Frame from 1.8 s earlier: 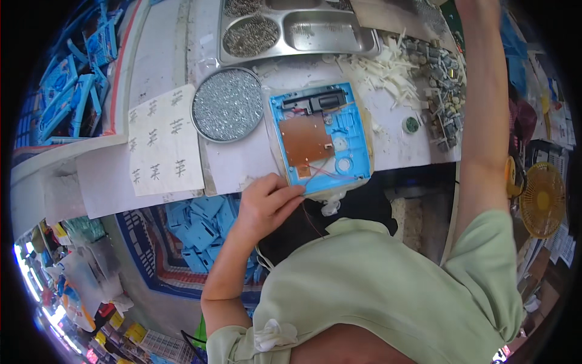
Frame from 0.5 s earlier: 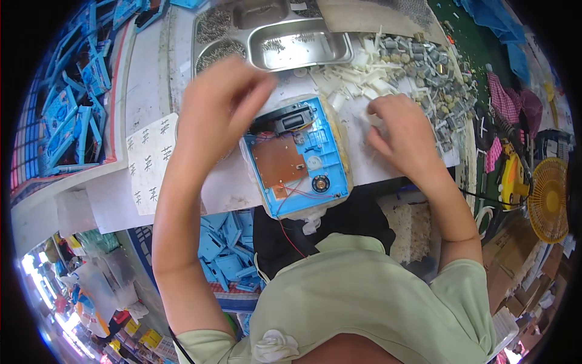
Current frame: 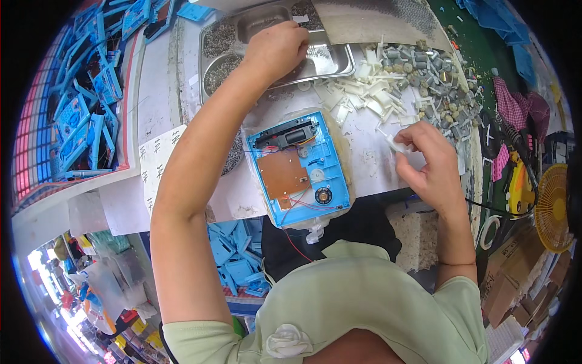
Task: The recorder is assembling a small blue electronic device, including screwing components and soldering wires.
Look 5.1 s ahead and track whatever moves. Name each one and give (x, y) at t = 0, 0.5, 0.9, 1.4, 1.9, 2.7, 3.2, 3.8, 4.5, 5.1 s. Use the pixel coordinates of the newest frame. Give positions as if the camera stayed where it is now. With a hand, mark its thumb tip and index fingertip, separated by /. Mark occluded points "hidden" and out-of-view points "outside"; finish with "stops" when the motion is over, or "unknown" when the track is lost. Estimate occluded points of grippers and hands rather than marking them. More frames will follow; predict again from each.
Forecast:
white plastic lever piece: (398, 145) (397, 144) (350, 158) (317, 147) (295, 57) (359, 228) (377, 157) (366, 156) (371, 160) (331, 175)
left hand: (303, 46)/(303, 43) (300, 60)/(299, 51) (304, 178)/(301, 169) (311, 190)/(303, 184) (289, 166)/(300, 178) (333, 226)/(338, 226) (331, 179)/(323, 176) (326, 187)/(323, 178) (315, 182)/(319, 178) (302, 196)/(305, 191)
right hand: (401, 157)/(403, 143) (399, 160)/(399, 139) (358, 169)/(350, 144) (323, 176)/(320, 150) (307, 69)/(297, 56) (369, 231)/(357, 212) (383, 167)/(378, 143) (376, 163)/(371, 147) (380, 166)/(376, 150) (344, 182)/(335, 166)

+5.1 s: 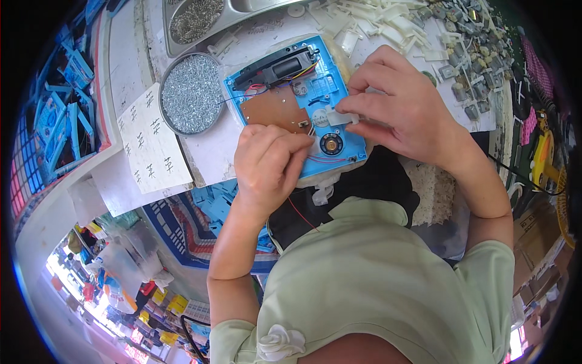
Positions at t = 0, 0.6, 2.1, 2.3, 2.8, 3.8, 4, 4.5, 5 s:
left hand: (303, 146)/(307, 140) (299, 120)/(297, 116) (308, 141)/(305, 105) (309, 138)/(305, 103) (308, 135)/(306, 101) (309, 135)/(303, 128) (311, 139)/(304, 128) (313, 134)/(304, 112) (314, 135)/(305, 112)
right hand: (358, 126)/(345, 105) (362, 127)/(354, 104) (332, 124)/(336, 116) (328, 122)/(339, 119) (326, 116)/(332, 111) (329, 111)/(333, 105) (328, 112)/(334, 105) (328, 113)/(329, 104) (327, 103)/(327, 95)

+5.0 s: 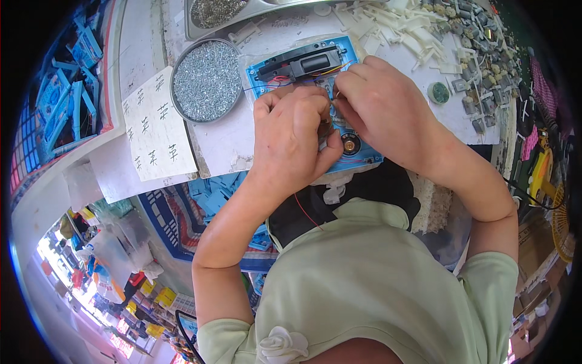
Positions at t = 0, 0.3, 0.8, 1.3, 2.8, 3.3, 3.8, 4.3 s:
white plastic lever piece: hidden (353, 122) (357, 115) (364, 131) (355, 115) (347, 117) hidden hidden
left hand: (329, 133)/(326, 109) (332, 135)/(329, 105) (321, 132)/(321, 106) (345, 110)/(348, 96) (318, 99)/(311, 93) (322, 104)/(315, 95) (330, 132)/(340, 88) (331, 132)/(333, 87)
right hand: (347, 103)/(348, 95) (357, 119)/(360, 84) (378, 126)/(372, 105) (375, 145)/(377, 129) (377, 121)/(376, 108) (368, 127)/(358, 112) (361, 132)/(353, 118) (367, 134)/(357, 124)

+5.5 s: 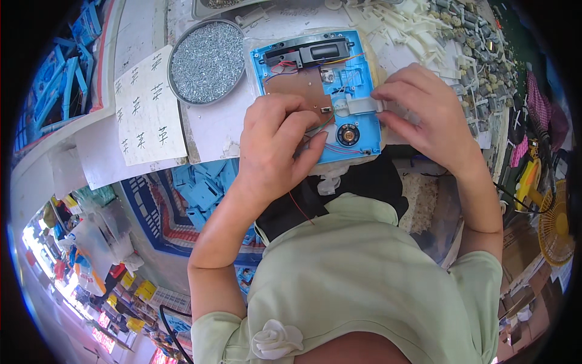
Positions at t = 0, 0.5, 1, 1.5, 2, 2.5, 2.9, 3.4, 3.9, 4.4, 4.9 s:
small silver motor: hidden hidden hidden hidden (447, 94) (500, 108) (491, 125) (461, 99) (445, 91) (368, 139) (374, 160)
left hand: (314, 132)/(314, 120) (318, 133)/(320, 125) (337, 102)/(337, 91) (338, 128)/(341, 113) (424, 101)/(422, 86) (481, 74)/(476, 73) (464, 2)/(470, 3) unknown
right hand: (386, 117)/(379, 94) (373, 114)/(366, 97) (432, 125)/(430, 106) (451, 38)/(446, 31) (440, 106)/(447, 77) (483, 110)/(500, 91) (479, 134)/(492, 105) (457, 115)/(460, 88) (449, 102)/(442, 77) (377, 157)/(355, 113) (374, 165)/(380, 142)

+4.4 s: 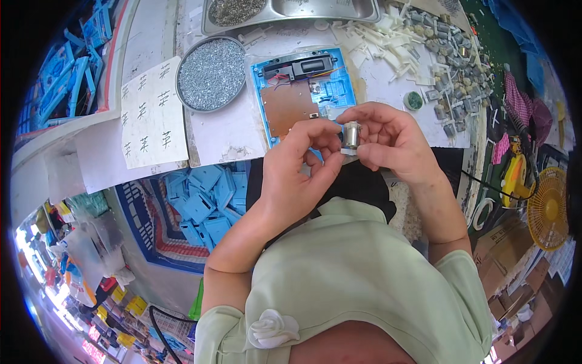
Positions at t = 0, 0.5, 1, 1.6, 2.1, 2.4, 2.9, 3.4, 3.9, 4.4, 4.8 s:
small silver motor: (350, 137) (357, 155) (347, 160) (398, 111) (335, 92) stops
left hand: (339, 155)/(335, 128) (336, 156)/(333, 143) (333, 159)/(334, 151) (331, 112)/(332, 101) (298, 127)/(301, 108) (310, 92)/(303, 72) (309, 92)/(312, 80) (321, 98)/(326, 86) (291, 99)/(294, 90) (313, 98)/(315, 91) (323, 94)/(322, 89)
right hand: (359, 152)/(339, 116) (357, 160)/(360, 137) (358, 166)/(356, 154) (396, 119)/(402, 100) (342, 97)/(341, 78) (346, 89)/(346, 70) (335, 86)/(338, 75) (342, 97)/(346, 86) (335, 87)/(338, 80) (299, 58)/(285, 38) (497, 143)/(498, 135)

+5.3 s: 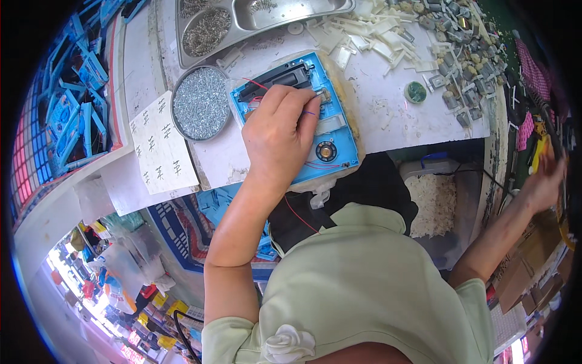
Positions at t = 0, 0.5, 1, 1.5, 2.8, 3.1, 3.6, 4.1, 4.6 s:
black soldering iron: (552, 141) (399, 115) (381, 115) (386, 118) (388, 126) (392, 120) (395, 122) (355, 77) (369, 70)
right hand: (558, 163)/(557, 156) (413, 147)/(421, 121) (384, 134)/(390, 112) (384, 136)/(392, 115) (382, 137)/(389, 119) (388, 134)/(395, 115) (387, 135)/(395, 116) (339, 98)/(329, 48) (352, 81)/(346, 41)

